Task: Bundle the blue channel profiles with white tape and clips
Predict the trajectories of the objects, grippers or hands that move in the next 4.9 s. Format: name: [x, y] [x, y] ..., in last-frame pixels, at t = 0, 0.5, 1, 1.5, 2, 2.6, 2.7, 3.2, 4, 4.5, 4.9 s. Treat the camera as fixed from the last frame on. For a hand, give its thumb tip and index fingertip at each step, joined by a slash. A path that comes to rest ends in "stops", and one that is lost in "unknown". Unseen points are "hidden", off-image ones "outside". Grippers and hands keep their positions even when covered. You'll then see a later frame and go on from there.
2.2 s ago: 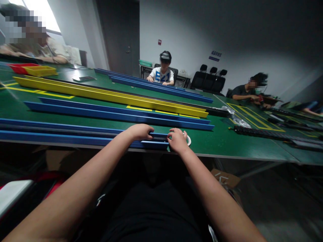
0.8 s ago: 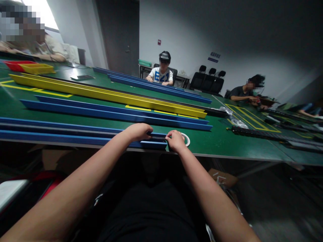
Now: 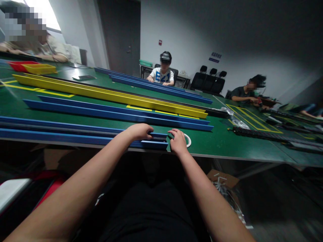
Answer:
left hand: [153, 138]/[149, 136] [152, 138]/[150, 136] [152, 138]/[149, 136] [152, 138]/[150, 136] [151, 138]/[150, 136] [152, 138]/[150, 136] [152, 138]/[150, 136] [152, 138]/[150, 136] [162, 139]/[158, 137] stops
right hand: [174, 140]/[169, 132] [174, 139]/[169, 132] [181, 143]/[178, 140] [172, 135]/[172, 134] [166, 139]/[164, 136] [167, 139]/[164, 136] [166, 139]/[165, 137] [165, 139]/[165, 137] [166, 138]/[165, 137] [168, 139]/[165, 137] [169, 139]/[165, 137]

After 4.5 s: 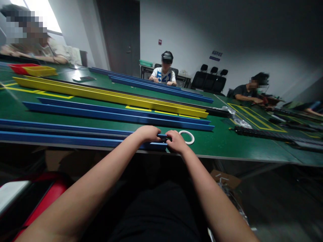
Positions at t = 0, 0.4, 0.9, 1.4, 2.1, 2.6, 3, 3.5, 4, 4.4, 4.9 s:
left hand: [162, 140]/[158, 138] [163, 140]/[157, 138] [162, 140]/[158, 138] [163, 140]/[157, 138] [163, 140]/[158, 138] [164, 140]/[157, 138] [161, 140]/[158, 137] [160, 138]/[159, 139] [159, 140]/[159, 139] [156, 139]/[157, 140] [153, 139]/[154, 138]
right hand: [168, 140]/[165, 138] [169, 140]/[165, 138] [169, 140]/[164, 138] [169, 140]/[164, 138] [170, 140]/[165, 138] [170, 140]/[165, 138] [170, 139]/[164, 136] [158, 133]/[159, 136] [160, 134]/[160, 136] [156, 135]/[159, 135] [157, 136]/[159, 135]

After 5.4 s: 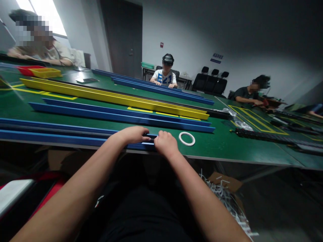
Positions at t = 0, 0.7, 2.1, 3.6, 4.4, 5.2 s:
left hand: [150, 139]/[147, 137] [150, 150]/[149, 144] [153, 150]/[151, 136] stops
right hand: [158, 137]/[160, 136] [157, 137]/[160, 136] [158, 137]/[160, 137] [155, 140]/[155, 142] [166, 135]/[162, 143] [171, 133]/[166, 143]

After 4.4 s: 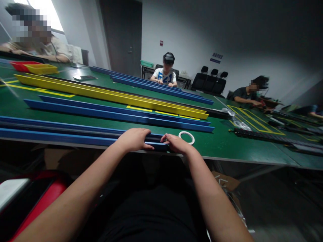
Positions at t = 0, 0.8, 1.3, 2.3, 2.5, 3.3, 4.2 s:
white tape roll: [186, 138] [186, 138] [186, 138] [177, 129] [171, 126] [165, 131] [166, 131]
left hand: [153, 149]/[151, 135] [153, 149]/[151, 134] [154, 149]/[150, 135] [154, 149]/[151, 134] [154, 149]/[151, 135] [155, 141]/[156, 134] [166, 147]/[160, 147]
right hand: [166, 134]/[162, 142] [171, 133]/[166, 143] [168, 134]/[163, 143] [178, 134]/[176, 130] [169, 135]/[165, 131] [158, 151]/[161, 135] [160, 148]/[161, 134]

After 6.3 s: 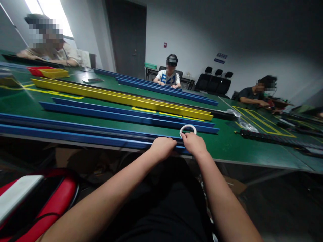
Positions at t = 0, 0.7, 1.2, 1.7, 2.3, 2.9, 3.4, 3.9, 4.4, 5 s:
left hand: [175, 154]/[172, 148] [160, 150]/[153, 146] stops

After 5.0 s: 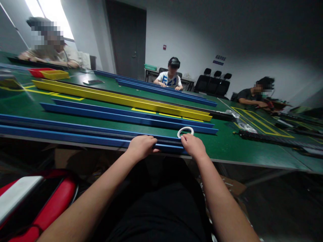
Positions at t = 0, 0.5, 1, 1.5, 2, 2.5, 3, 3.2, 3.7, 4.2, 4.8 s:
white tape roll: [185, 132] [186, 133] [186, 133] [188, 132] [211, 135] [202, 135] stops
long blue channel profile with black strip: [96, 136] [99, 136] [97, 136] [100, 136] [118, 138] [123, 139] stops
left hand: [158, 150]/[153, 146] [150, 148]/[142, 146] [141, 146]/[131, 144] [143, 146]/[133, 144] [176, 151]/[168, 148] [166, 149]/[163, 147] [164, 150]/[157, 146] [163, 149]/[158, 146] [164, 149]/[157, 147] [164, 149]/[155, 147] [158, 147]/[147, 144]
right hand: [182, 137]/[183, 141] [182, 137]/[183, 142] [182, 137]/[184, 142] [184, 136]/[186, 143] [206, 138]/[207, 144] [197, 136]/[197, 142] stops

